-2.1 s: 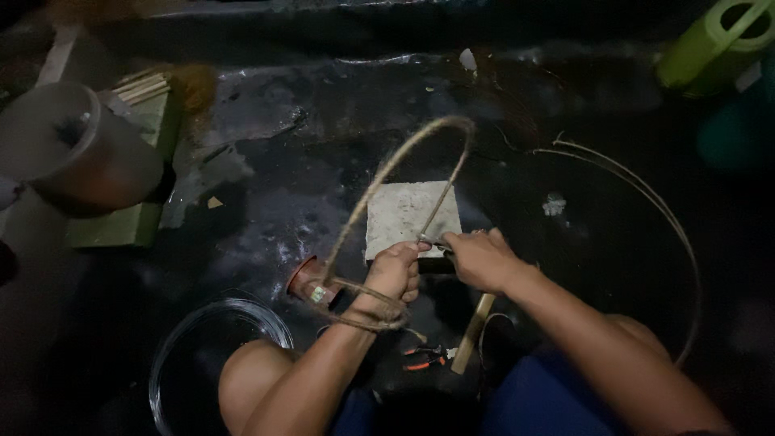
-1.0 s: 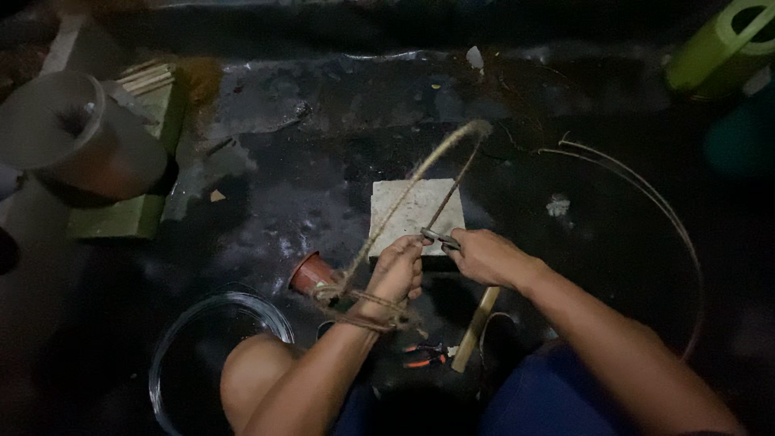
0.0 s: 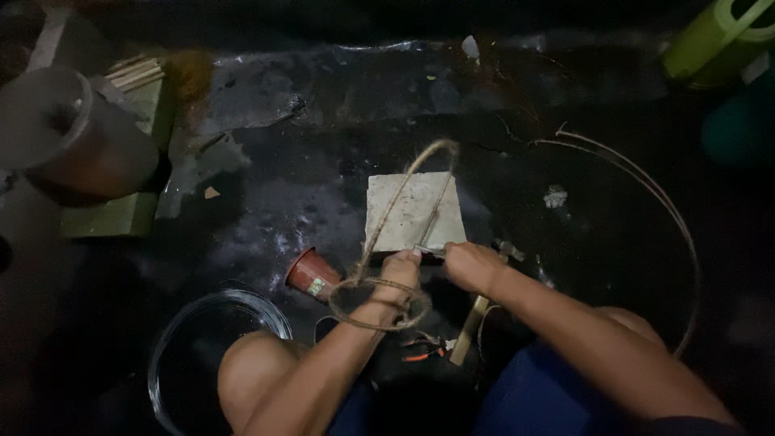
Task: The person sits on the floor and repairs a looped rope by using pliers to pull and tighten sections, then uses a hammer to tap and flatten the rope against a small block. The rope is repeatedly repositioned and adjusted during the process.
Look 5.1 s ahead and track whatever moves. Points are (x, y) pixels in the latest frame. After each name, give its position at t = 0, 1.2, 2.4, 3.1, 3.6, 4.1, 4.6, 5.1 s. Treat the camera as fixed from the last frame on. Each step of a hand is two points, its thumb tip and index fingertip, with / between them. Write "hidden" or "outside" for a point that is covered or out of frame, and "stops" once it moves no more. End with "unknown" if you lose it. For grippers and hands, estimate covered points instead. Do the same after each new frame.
looped jute rope frame: (390, 211) (357, 180) (332, 135) (335, 142) (347, 149) (389, 166) (403, 161) (384, 155)
gray metal pliers: (440, 253) (443, 217) (425, 168) (423, 172) (423, 174) (417, 193) (416, 194) (427, 185)
left hand: (418, 246)/(421, 249) (415, 218)/(428, 219) (400, 174)/(414, 172) (392, 176)/(403, 167) (394, 179)/(404, 173) (395, 199)/(404, 201) (395, 200)/(403, 192) (402, 197)/(411, 181)
right hand: (450, 263)/(453, 260) (457, 233)/(452, 223) (439, 193)/(429, 153) (435, 191)/(435, 174) (422, 188)/(432, 188) (430, 204)/(433, 203) (430, 206)/(429, 197) (446, 203)/(435, 185)

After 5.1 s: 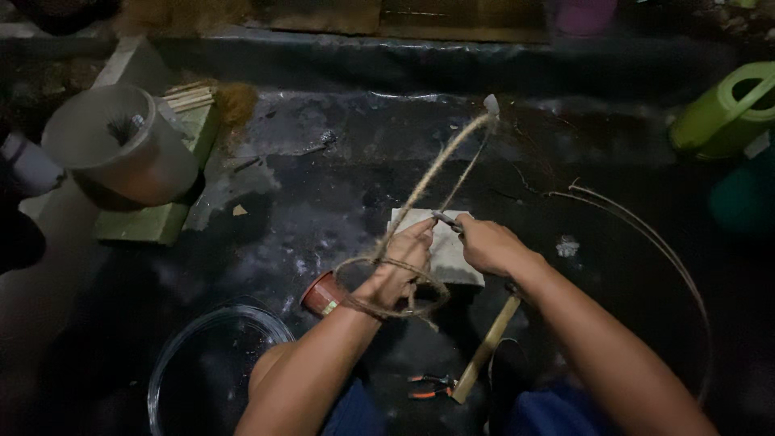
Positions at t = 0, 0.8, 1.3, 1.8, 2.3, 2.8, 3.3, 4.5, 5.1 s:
looped jute rope frame: (417, 194) (382, 205) (417, 216) (409, 213) (409, 201) (430, 215) (421, 179) (463, 148) (461, 151)
gray metal pliers: (454, 225) (450, 230) (448, 239) (445, 243) (455, 235) (461, 228) (512, 179) (540, 176) (559, 191)
left hand: (430, 234)/(437, 221) (423, 238)/(435, 236) (428, 236)/(431, 250) (425, 246)/(431, 247) (431, 233)/(437, 233) (420, 230)/(430, 228) (347, 174)/(349, 161) (373, 193)/(400, 176) (365, 184)/(408, 172)
right hand: (472, 243)/(461, 226) (465, 244)/(462, 236) (454, 251)/(459, 251) (453, 254)/(455, 251) (475, 250)/(464, 237) (464, 243)/(464, 238) (506, 178)/(482, 183) (515, 176)/(509, 170) (522, 184)/(518, 172)

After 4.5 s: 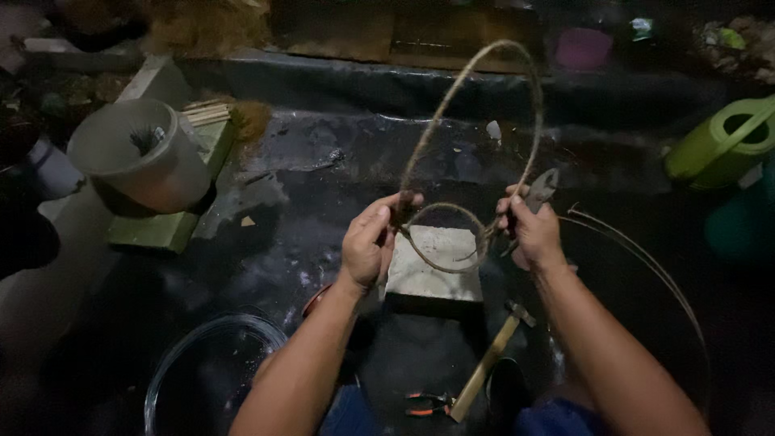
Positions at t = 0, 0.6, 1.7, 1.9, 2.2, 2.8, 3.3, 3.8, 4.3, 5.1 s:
looped jute rope frame: (466, 170) (465, 171) (505, 252) (478, 279) (483, 242) (507, 217) (510, 217) (508, 218) (507, 218) (467, 211)
gray metal pliers: (538, 199) (556, 211) (524, 203) (504, 218) (536, 218) (663, 217) (664, 190) (659, 182) (661, 179) (659, 189)
left hand: (382, 207)/(407, 193) (374, 198)/(415, 189) (414, 229)/(437, 224) (435, 240)/(454, 227) (430, 253)/(446, 209) (409, 248)/(394, 196) (413, 237)/(402, 210) (405, 255)/(411, 207) (402, 252)/(418, 207) (380, 217)/(374, 235)
right hand: (514, 198)/(509, 191) (520, 204)/(517, 193) (496, 205)/(491, 201) (475, 216)/(471, 212) (491, 203)/(487, 189) (602, 201)/(598, 189) (615, 180)/(599, 168) (619, 172)/(610, 163) (624, 171)/(609, 165) (625, 177)/(614, 184)

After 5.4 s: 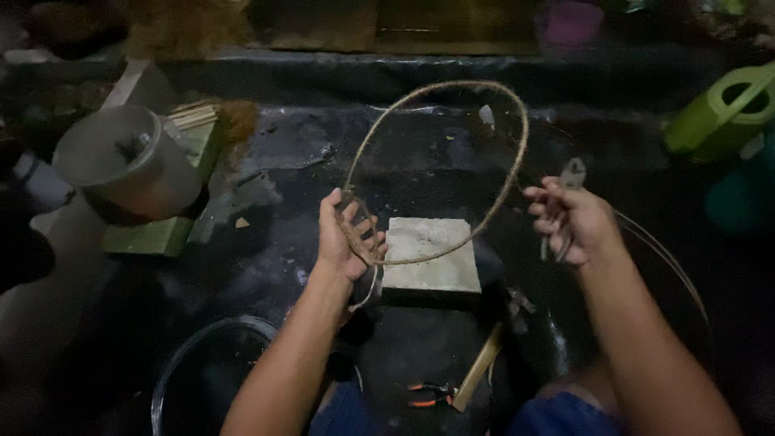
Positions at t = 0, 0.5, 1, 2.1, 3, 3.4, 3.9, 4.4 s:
looped jute rope frame: (434, 179) (444, 179) (441, 261) (348, 243) (408, 256) (432, 285) (427, 299) (430, 303)
gray metal pliers: (567, 194) (559, 183) (531, 192) (443, 257) (430, 246) stops
left hand: (335, 192)/(359, 200) (346, 200)/(363, 196) (453, 250)/(473, 253) (411, 237)/(428, 239) (332, 195)/(358, 198) (412, 238)/(410, 214) (416, 230)/(402, 222) (416, 223)/(398, 223)
right hand: (553, 178)/(546, 176) (535, 180)/(538, 174) (507, 190)/(508, 188) (447, 261)/(447, 258) (465, 203)/(468, 232) (439, 243)/(451, 268) (446, 245)/(450, 271) (453, 238)/(451, 265)

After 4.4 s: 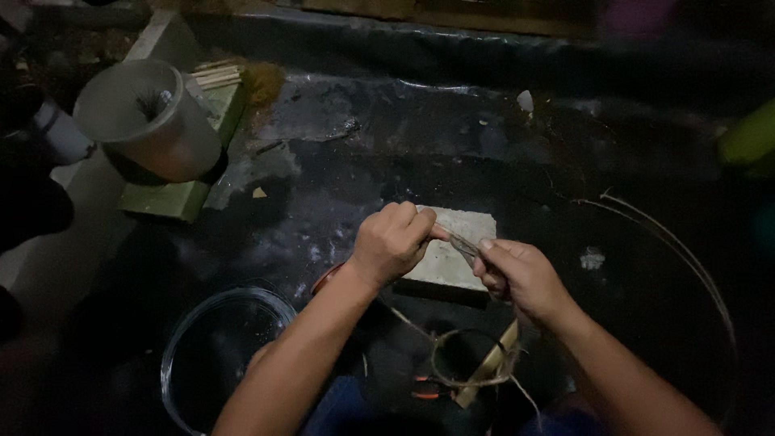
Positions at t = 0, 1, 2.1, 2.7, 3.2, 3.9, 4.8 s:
looped jute rope frame: (454, 312) (447, 310) (442, 298) (423, 277) (404, 254) (436, 197) (500, 154)
left hand: (449, 225)/(429, 222) (456, 235)/(436, 223) (433, 222)/(417, 218) (413, 213)/(402, 199) (383, 197)/(364, 178) (382, 187)/(331, 145) (405, 203)/(398, 182)
right hand: (487, 243)/(481, 272) (480, 249)/(479, 279) (472, 248)/(458, 261) (476, 256)/(458, 256) (464, 257)/(452, 243) (518, 220)/(502, 216) (563, 203)/(528, 200)

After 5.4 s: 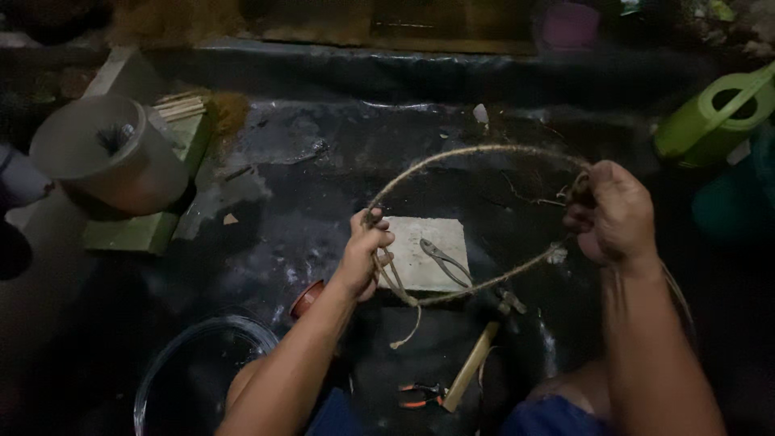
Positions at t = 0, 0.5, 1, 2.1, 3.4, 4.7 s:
looped jute rope frame: (482, 225) (470, 216) (467, 215) (457, 220) (475, 213) (455, 223)
left hand: (384, 238)/(379, 212) (382, 248)/(361, 196) (392, 260)/(367, 195) (353, 227)/(353, 194) (379, 235)/(369, 200) (368, 239)/(362, 200)
right hand: (601, 159)/(592, 188) (587, 148)/(581, 175) (570, 154)/(569, 183) (589, 168)/(557, 187) (599, 166)/(585, 184) (556, 164)/(538, 188)

